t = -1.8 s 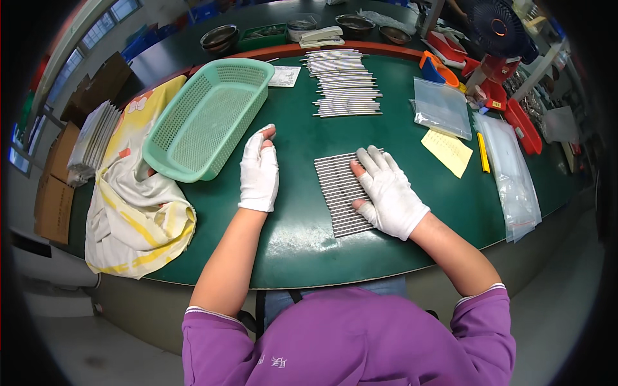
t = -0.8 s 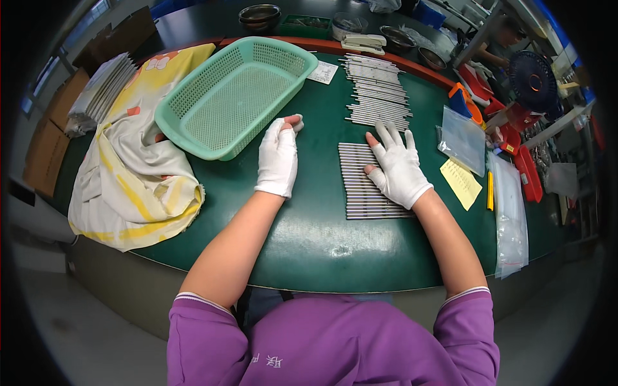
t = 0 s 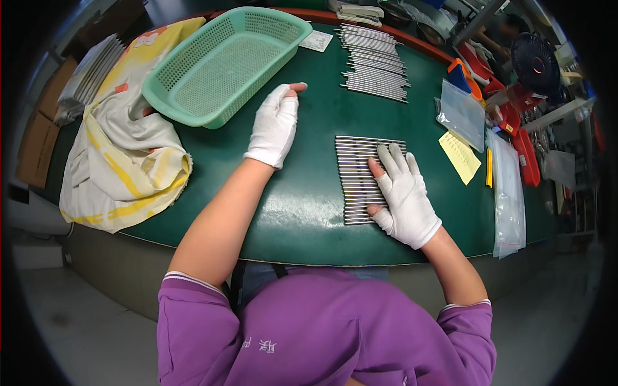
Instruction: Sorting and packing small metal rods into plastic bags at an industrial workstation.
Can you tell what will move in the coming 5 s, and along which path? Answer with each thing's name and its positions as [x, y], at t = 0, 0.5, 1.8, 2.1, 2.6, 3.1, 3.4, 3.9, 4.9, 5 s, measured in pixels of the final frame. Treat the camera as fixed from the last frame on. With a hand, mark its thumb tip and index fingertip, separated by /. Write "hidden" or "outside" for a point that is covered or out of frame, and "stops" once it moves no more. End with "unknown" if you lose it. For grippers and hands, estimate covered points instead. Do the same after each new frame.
bundle of metal rods: [373, 180] [375, 187] [365, 156] [365, 155] [368, 178] [372, 192] [370, 180] [369, 159] [369, 148] [368, 148]
left hand: [294, 90]/[302, 87] [335, 141]/[356, 121] [207, 229]/[202, 222] [119, 224]/[118, 215] [326, 110]/[328, 102] [327, 122]/[340, 118] [325, 117]/[337, 108] [315, 108]/[334, 80] [324, 115]/[339, 101] [325, 116]/[339, 102]
right hand: [370, 207]/[375, 159] [370, 226]/[375, 178] [359, 147]/[364, 115] [360, 151]/[364, 117] [366, 199]/[370, 159] [367, 244]/[371, 199] [366, 207]/[370, 162] [363, 164]/[368, 126] [381, 193]/[369, 125] [380, 191]/[369, 125]

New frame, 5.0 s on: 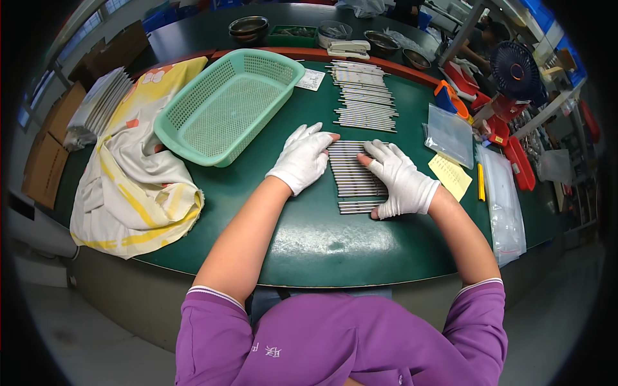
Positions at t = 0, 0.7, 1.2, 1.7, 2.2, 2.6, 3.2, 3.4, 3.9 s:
bundle of metal rods: [362, 178] [359, 172] [355, 184] [351, 195] [381, 164] [374, 177] [397, 219] [417, 285] [404, 315]
left hand: [321, 150]/[333, 137] [348, 168]/[348, 154] [345, 194]/[342, 171] [340, 201]/[340, 185] [406, 188]/[400, 159] [404, 188]/[395, 178] [437, 228]/[417, 218] [436, 316]/[434, 298] [412, 335]/[414, 329]
right hand: [376, 216]/[361, 156] [371, 191]/[358, 144] [365, 194]/[361, 181] [354, 200]/[355, 191] [356, 186]/[359, 164] [353, 200]/[360, 174] [375, 241]/[381, 221] [392, 298]/[401, 278] [387, 322]/[393, 310]

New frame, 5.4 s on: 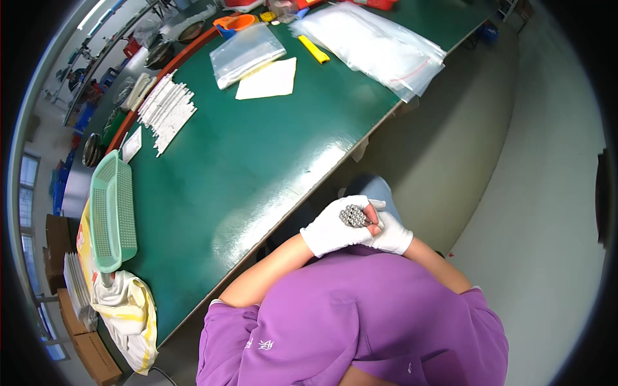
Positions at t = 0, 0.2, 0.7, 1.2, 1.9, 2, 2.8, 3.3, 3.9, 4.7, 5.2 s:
bundle of metal rods: [355, 217] [320, 219] [221, 175] [258, 133] [235, 217] [227, 201] [253, 192] [370, 228] [369, 227] [337, 200] [210, 172]
left hand: [378, 234]/[371, 227] [350, 239]/[337, 220] [245, 177]/[233, 147] [265, 176]/[236, 129] [240, 214]/[249, 226] [192, 187]/[238, 215] [277, 191]/[260, 186] [381, 254]/[387, 236] [375, 246]/[385, 227] [370, 224]/[359, 202] [234, 175]/[227, 164]
right hand: [352, 239]/[348, 220] [319, 226]/[307, 199] [233, 193]/[223, 174] [232, 133]/[238, 127] [223, 203]/[203, 200] [228, 192]/[227, 183] [267, 208]/[259, 177] [362, 242]/[361, 221] [361, 241]/[360, 229] [322, 213]/[313, 193] [229, 208]/[221, 182]

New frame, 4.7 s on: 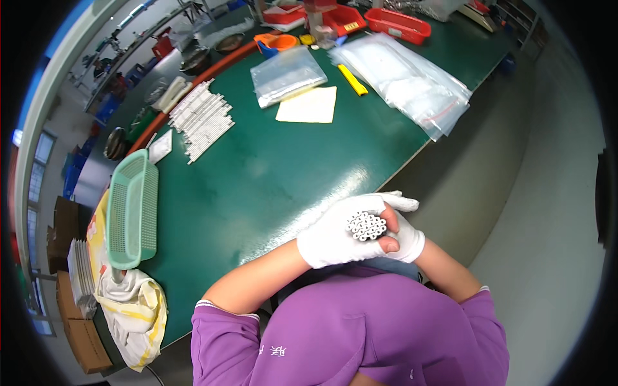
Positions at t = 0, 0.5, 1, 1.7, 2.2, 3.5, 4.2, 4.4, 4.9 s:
bundle of metal rods: [367, 227] [247, 188] [253, 188] [223, 174] [231, 171] [235, 169] [227, 159] [226, 161] [232, 164]
left hand: [397, 250]/[389, 230] [273, 195]/[265, 183] [261, 182]/[254, 163] [248, 184]/[244, 166] [247, 177]/[244, 163] [242, 174]/[243, 163] [239, 170]/[237, 159] [240, 173]/[239, 163] [235, 169]/[238, 162]
right hand: [350, 237]/[342, 217] [261, 224]/[253, 199] [240, 196]/[225, 172] [219, 185]/[201, 151] [227, 164]/[220, 154] [231, 162]/[226, 140] [229, 160]/[225, 138] [228, 168]/[220, 148] [230, 162]/[225, 142]

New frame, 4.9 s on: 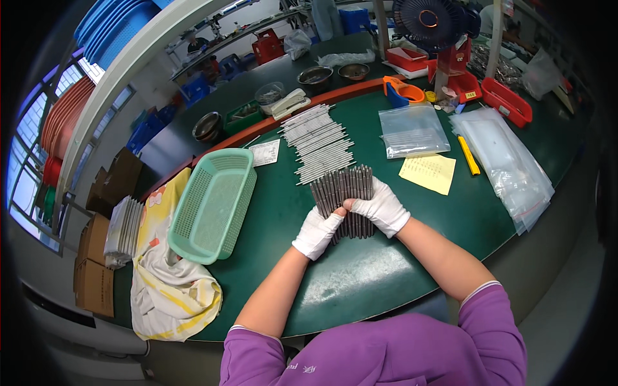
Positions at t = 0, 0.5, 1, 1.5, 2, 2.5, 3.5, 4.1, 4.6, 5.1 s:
bundle of metal rods: [344, 202] [345, 203] [346, 203] [347, 204] [336, 218] [334, 215] [326, 235] [342, 183] [342, 185] [336, 185]
left hand: [347, 208]/[346, 200] [340, 205]/[346, 199] [341, 203]/[346, 201] [339, 206]/[349, 205] [351, 232]/[354, 210] [360, 236]/[356, 211] [335, 215]/[336, 224] [362, 178]/[367, 171] [362, 122]/[356, 120] [379, 104]/[375, 101]
right hand: [345, 201]/[344, 178] [345, 198]/[346, 178] [346, 198]/[348, 175] [346, 198]/[350, 171] [334, 241]/[321, 208] [327, 238]/[327, 214] [328, 220]/[312, 208] [322, 201]/[319, 187] [328, 203]/[334, 194] [325, 207]/[332, 199]

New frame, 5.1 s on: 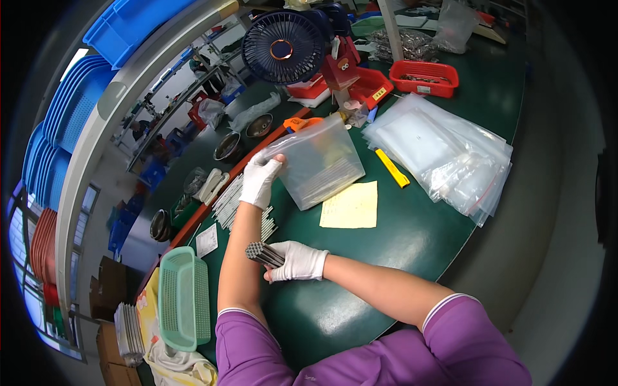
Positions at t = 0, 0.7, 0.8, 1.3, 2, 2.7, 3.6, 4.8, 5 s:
bundle of metal rods: [267, 256] [325, 280] [332, 260] [308, 273] [328, 329] [412, 239] [410, 230] [409, 239] [401, 251]
clear plastic bag containing rods: [317, 162] [346, 216] [346, 216] [346, 216] [346, 216] [345, 212] [339, 207] [336, 212] [342, 213]
left hand: [285, 157]/[283, 154] [320, 276]/[323, 261] [321, 275]/[314, 251] [336, 294]/[319, 262] [320, 307]/[336, 332] [348, 249]/[335, 238] [329, 234]/[329, 226] [330, 247]/[327, 230] [329, 247]/[326, 233]
right hand: [264, 279]/[270, 268] [309, 302]/[305, 288] [311, 283]/[311, 272] [284, 297]/[287, 280] [323, 314]/[313, 305] [381, 253]/[390, 245] [386, 234]/[392, 226] [385, 251]/[388, 241] [377, 267]/[377, 255]

